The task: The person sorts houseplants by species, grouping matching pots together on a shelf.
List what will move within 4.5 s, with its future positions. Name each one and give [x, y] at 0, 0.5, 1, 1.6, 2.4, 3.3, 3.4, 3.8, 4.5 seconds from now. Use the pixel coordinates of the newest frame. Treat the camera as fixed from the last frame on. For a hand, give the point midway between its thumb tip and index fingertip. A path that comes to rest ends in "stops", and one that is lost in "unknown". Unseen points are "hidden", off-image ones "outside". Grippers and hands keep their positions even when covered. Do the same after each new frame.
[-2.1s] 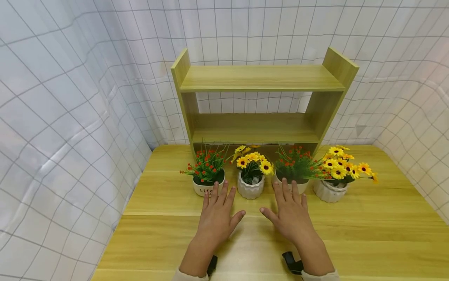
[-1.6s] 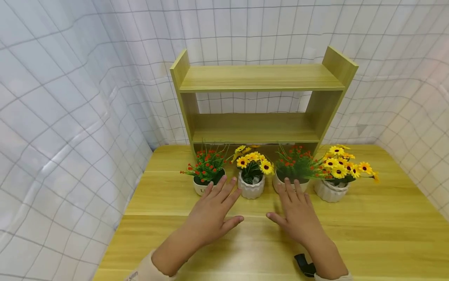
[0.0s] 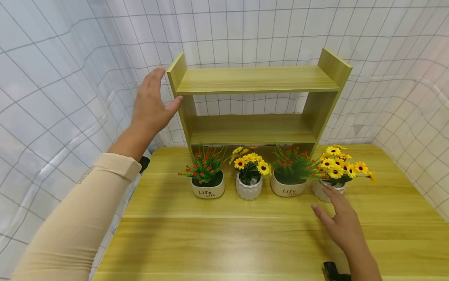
yellow flowers in white pot with twine: [333, 176] [333, 176] [333, 176] [333, 176] [333, 175] [339, 175] [342, 174] [350, 169] [358, 151]
left hand: [167, 84] [175, 98] [176, 96] [176, 103] stops
right hand: [309, 196] [325, 190] [334, 190] [332, 185] [325, 182] [332, 180] [334, 180] [342, 175] [349, 159]

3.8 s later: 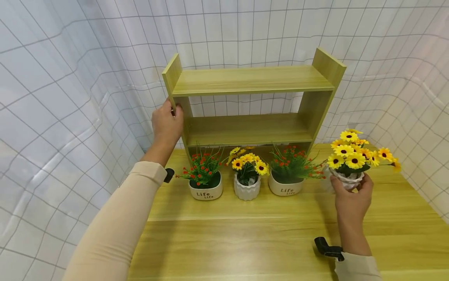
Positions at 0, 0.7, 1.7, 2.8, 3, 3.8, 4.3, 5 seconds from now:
yellow flowers in white pot with twine: [347, 167] [354, 149] [353, 121] [342, 67] [339, 61] [319, 50] [311, 46] [309, 43]
right hand: [339, 173] [345, 158] [344, 130] [331, 79] [330, 74] [310, 62] [304, 58] [303, 54]

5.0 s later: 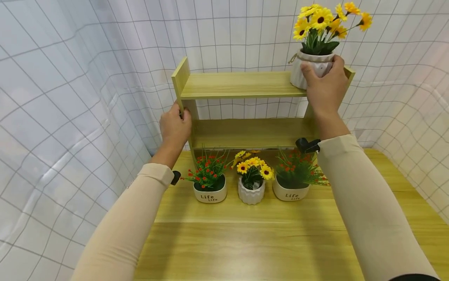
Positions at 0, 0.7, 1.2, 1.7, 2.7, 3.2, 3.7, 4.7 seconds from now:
right hand: [310, 58] [317, 68] [301, 122] [278, 160] [252, 189] [248, 188] [246, 184] [247, 182]

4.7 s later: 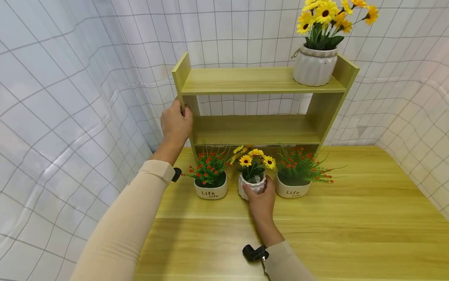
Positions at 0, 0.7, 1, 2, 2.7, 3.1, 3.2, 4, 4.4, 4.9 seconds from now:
yellow flowers in white ribbed pot: [253, 173] [257, 169] [261, 164] [271, 137] [272, 111] [272, 86] [271, 83] [256, 58] [249, 51] [232, 45]
right hand: [247, 179] [252, 175] [255, 170] [266, 147] [268, 123] [268, 101] [267, 98] [253, 74] [245, 66] [227, 63]

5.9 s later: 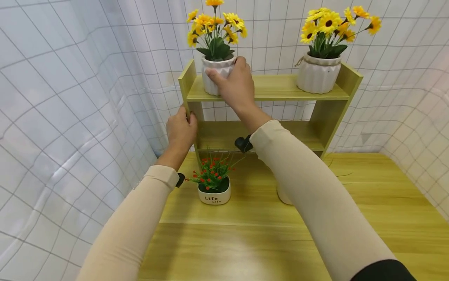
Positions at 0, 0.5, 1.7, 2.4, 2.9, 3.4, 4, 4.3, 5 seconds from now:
red-flowered plant in oval cream pot: [293, 184] [293, 184] [293, 184] [293, 184] [293, 184] [301, 178] [300, 176] [300, 174] [300, 172]
right hand: [213, 66] [212, 64] [264, 168] [286, 194] [298, 194] [297, 191] [292, 185] [289, 182] [290, 179]

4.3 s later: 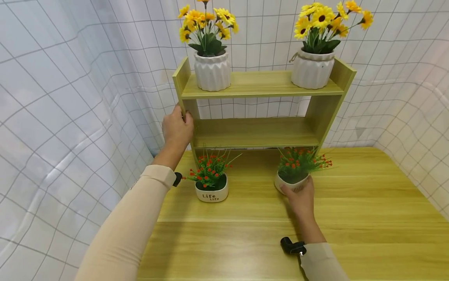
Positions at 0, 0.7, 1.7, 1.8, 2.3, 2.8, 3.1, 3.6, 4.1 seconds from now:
red-flowered plant in oval cream pot: [295, 169] [294, 168] [301, 173] [303, 172] [306, 165] [280, 172] [253, 183] stops
right hand: [285, 178] [287, 175] [295, 182] [296, 182] [299, 177] [279, 182] [257, 192] [252, 194] [250, 193]

